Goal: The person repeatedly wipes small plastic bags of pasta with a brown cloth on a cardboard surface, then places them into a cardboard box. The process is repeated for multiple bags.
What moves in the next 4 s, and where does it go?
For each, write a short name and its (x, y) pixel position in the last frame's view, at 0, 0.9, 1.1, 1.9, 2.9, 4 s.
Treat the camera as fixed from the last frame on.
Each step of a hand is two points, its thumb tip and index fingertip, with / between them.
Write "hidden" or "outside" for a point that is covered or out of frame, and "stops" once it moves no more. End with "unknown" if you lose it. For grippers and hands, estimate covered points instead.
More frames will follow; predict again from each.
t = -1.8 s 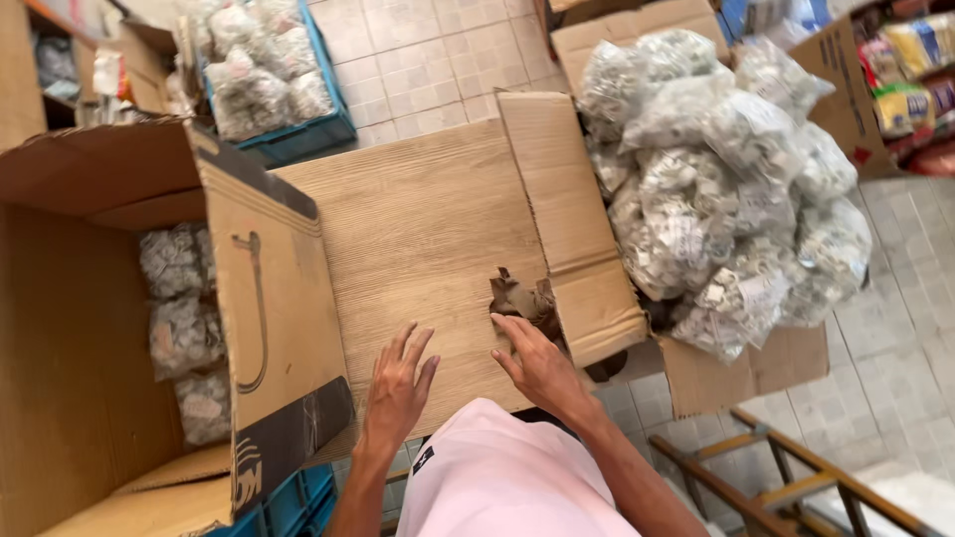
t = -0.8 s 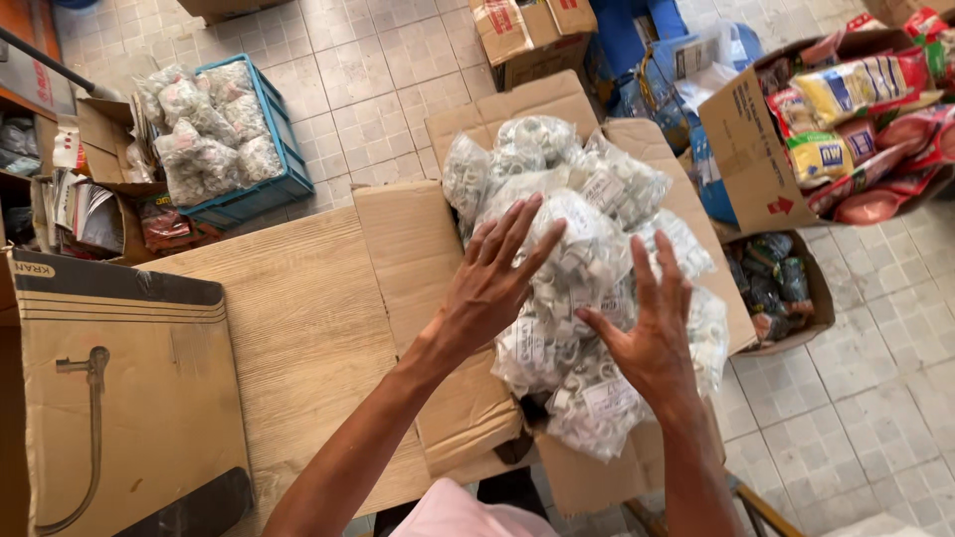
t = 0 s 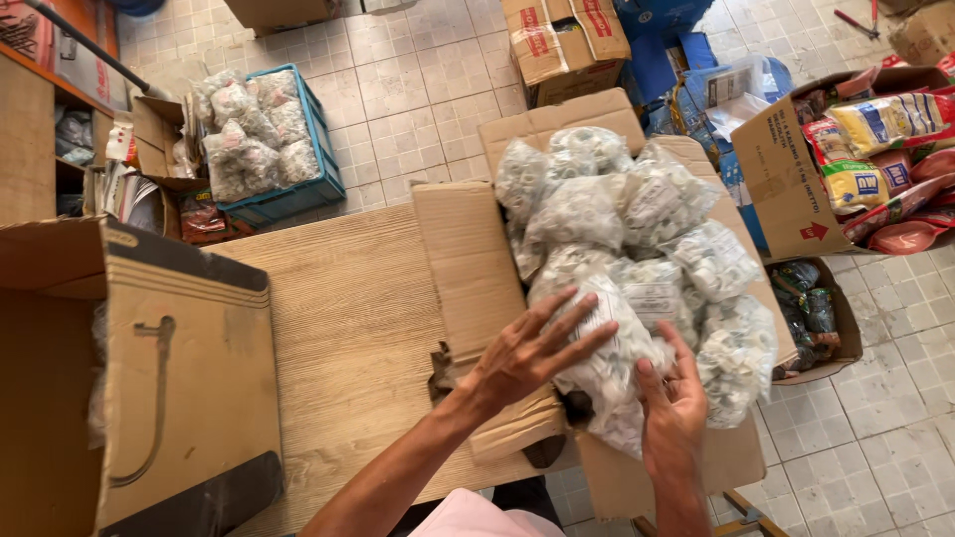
small clear plastic bag of white pieces: (609, 340) (341, 411) (355, 402) (374, 401) (366, 393) (363, 407)
brown cloth: (443, 374) (443, 374) (443, 374) (443, 374) (397, 404) (404, 401)
left hand: (558, 321)/(608, 328) (333, 424)/(317, 391) (353, 429)/(335, 387) (365, 418)/(358, 387) (354, 435)/(355, 430) (366, 427)/(355, 394)
right hand: (643, 361)/(662, 323) (346, 416)/(354, 404) (366, 410)/(377, 402) (418, 397)/(423, 360) (364, 421)/(360, 399) (384, 397)/(374, 375)

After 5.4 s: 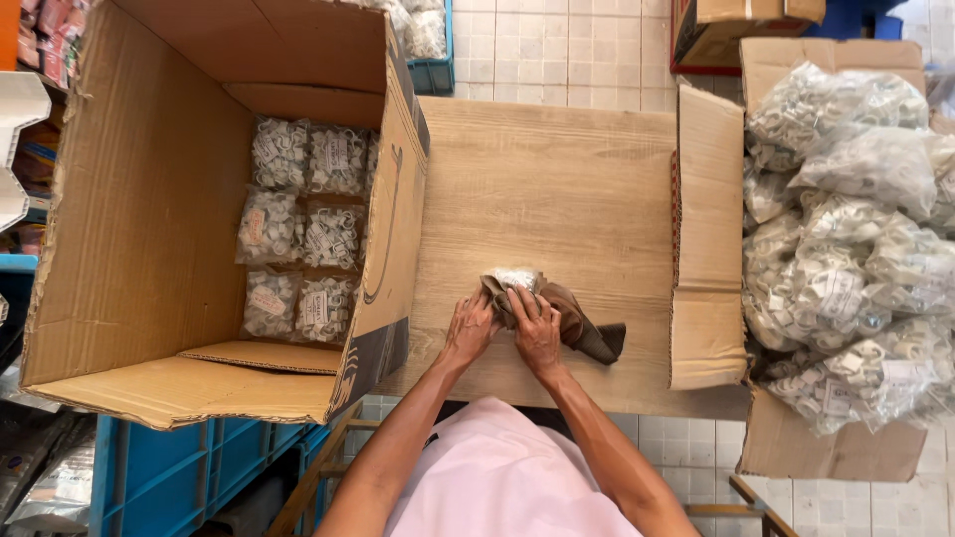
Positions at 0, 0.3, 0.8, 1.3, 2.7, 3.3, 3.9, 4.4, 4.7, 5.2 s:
brown cloth: (561, 312) (563, 309) (566, 309) (577, 308) (588, 321) (606, 329) (590, 321) (576, 316) (594, 317) (576, 314)
left hand: (504, 326)/(499, 301) (505, 321)/(501, 286) (506, 319)/(501, 287) (508, 321)/(502, 283) (503, 320)/(508, 283) stops
right hand: (521, 317)/(507, 290) (521, 298)/(521, 269) (525, 305)/(517, 277) (542, 295)/(525, 271) (548, 320)/(536, 290) (566, 335)/(549, 306) (558, 312)/(547, 279) (540, 317)/(521, 288) (557, 306)/(549, 273) (541, 314)/(521, 282)

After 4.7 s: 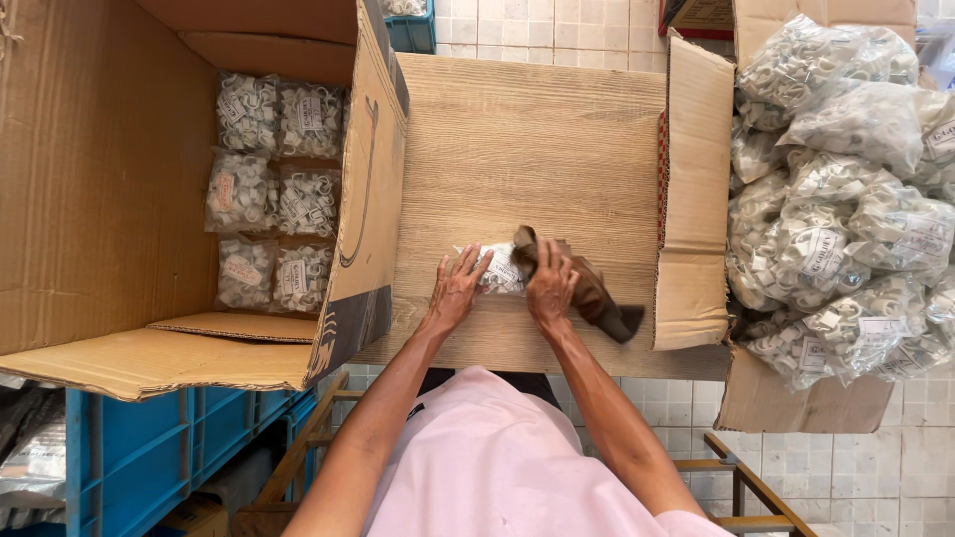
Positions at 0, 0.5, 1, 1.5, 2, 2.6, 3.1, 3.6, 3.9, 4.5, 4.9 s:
brown cloth: (579, 283) (561, 281) (577, 287) (580, 282) (582, 295) (574, 277) (571, 275) (551, 280) (558, 279) (542, 277) (545, 280)
left hand: (487, 289)/(493, 252) (487, 289)/(491, 256) (486, 290)/(492, 252) (486, 290)/(492, 252) (483, 289)/(495, 253) (491, 296)/(482, 249) (467, 283)/(488, 251) (491, 294)/(473, 262) (486, 297)/(473, 252) (484, 298)/(473, 256) (466, 294)/(472, 247)
right hand: (541, 273)/(534, 239) (525, 281)/(505, 249) (540, 276)/(528, 249) (541, 285)/(520, 259) (540, 302)/(519, 278) (528, 261)/(523, 243) (521, 258)/(516, 239) (510, 269)/(497, 245) (511, 262)/(508, 241) (499, 270)/(485, 245) (493, 282)/(483, 260)

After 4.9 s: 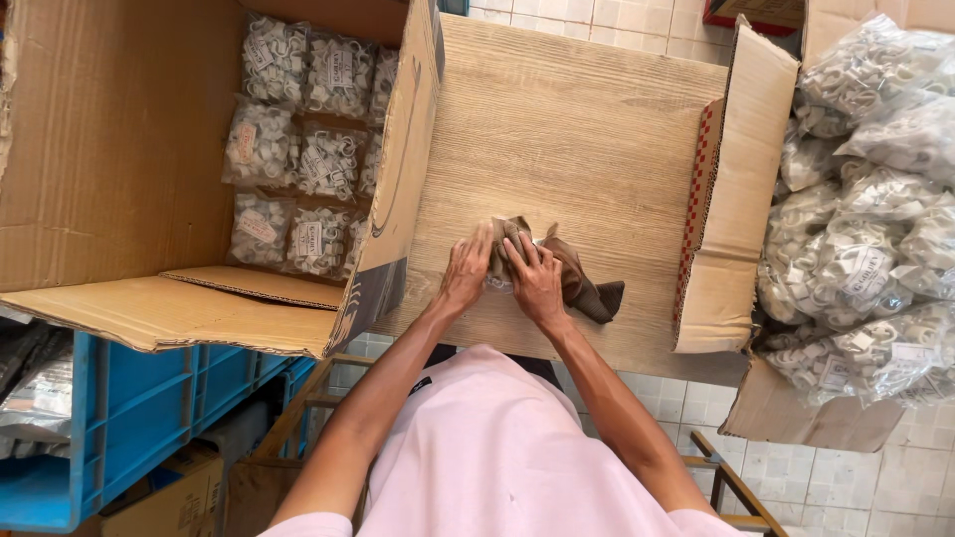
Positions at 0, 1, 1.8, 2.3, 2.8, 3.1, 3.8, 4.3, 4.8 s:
left hand: (481, 276)/(493, 229) (477, 266)/(491, 241) (503, 286)/(495, 243) (503, 286)/(494, 244) (501, 286)/(495, 248) (500, 285)/(499, 245) (497, 282)/(498, 247) (499, 286)/(497, 262) (477, 274)/(487, 241)
right hand: (512, 267)/(504, 243) (534, 249)/(530, 235) (534, 246)/(527, 233) (524, 250)/(512, 230) (516, 257)/(511, 232) (538, 257)/(532, 240) (503, 268)/(507, 244) (516, 257)/(513, 238) (530, 263)/(529, 253)

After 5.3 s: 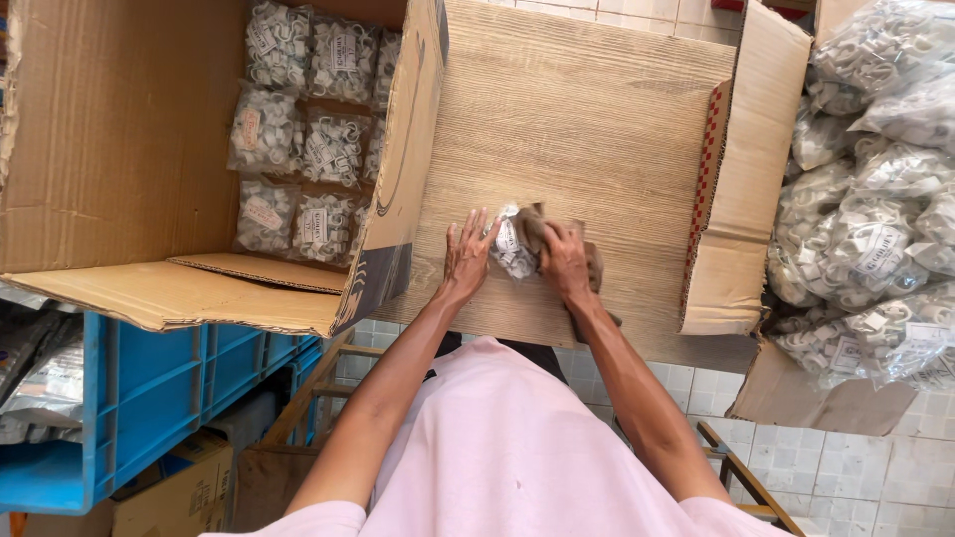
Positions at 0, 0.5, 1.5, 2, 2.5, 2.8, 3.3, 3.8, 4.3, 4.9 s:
small clear plastic bag of white pieces: (513, 243) (520, 230) (511, 255) (515, 257) (518, 241) (522, 237) (530, 238) (533, 237) (524, 236) (518, 244)
brown cloth: (575, 261) (559, 262) (564, 252) (571, 253) (588, 250) (600, 251) (608, 258) (608, 260) (608, 256) (578, 257)
left hand: (479, 254)/(498, 221) (518, 276)/(506, 240) (500, 258)/(505, 255) (509, 271)/(512, 245) (508, 270)/(518, 240) (528, 284)/(520, 228) (560, 279)/(554, 230) (544, 260)/(545, 214) (506, 253)/(516, 221) (522, 264)/(513, 224)
right hand: (543, 245)/(537, 226) (516, 253)/(509, 230) (525, 241)/(518, 220) (530, 233)/(525, 218) (553, 226)/(551, 211) (571, 243)/(578, 218) (587, 241)/(596, 217) (551, 248)/(547, 241) (569, 249)/(592, 216) (533, 240)/(531, 222)

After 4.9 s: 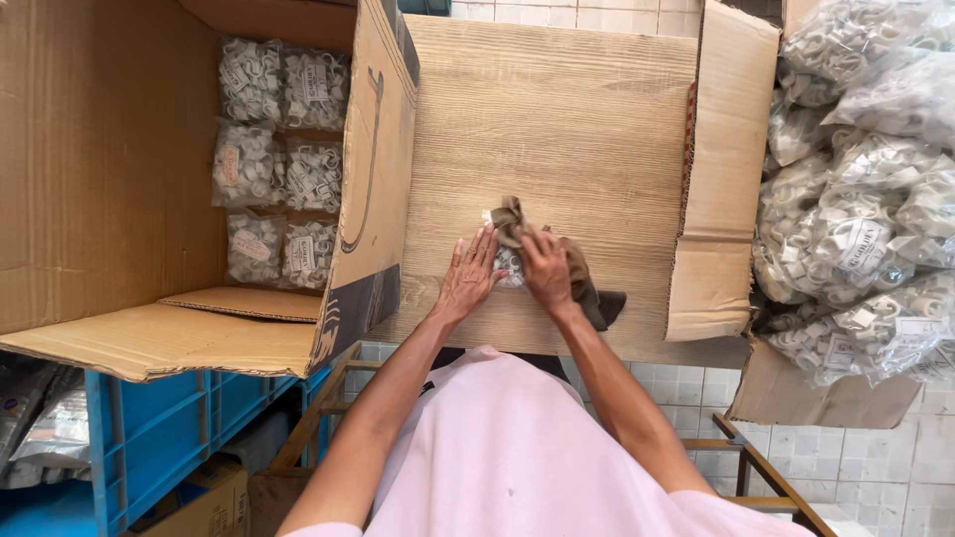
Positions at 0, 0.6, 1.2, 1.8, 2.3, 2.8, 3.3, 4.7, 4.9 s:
brown cloth: (564, 263) (579, 244) (577, 267) (594, 263) (587, 259) (592, 274) (599, 277) (594, 279) (580, 279)
left hand: (509, 274)/(498, 235) (506, 273)/(497, 231) (516, 261)/(514, 225) (510, 273)/(502, 229) stops
right hand: (519, 248)/(515, 232) (558, 225)/(556, 207) (533, 260)/(522, 234) (560, 245)/(545, 220) (552, 239)/(538, 209) (551, 257)/(544, 244) (555, 259)/(542, 240) (549, 258)/(544, 247) (530, 269)/(522, 243)

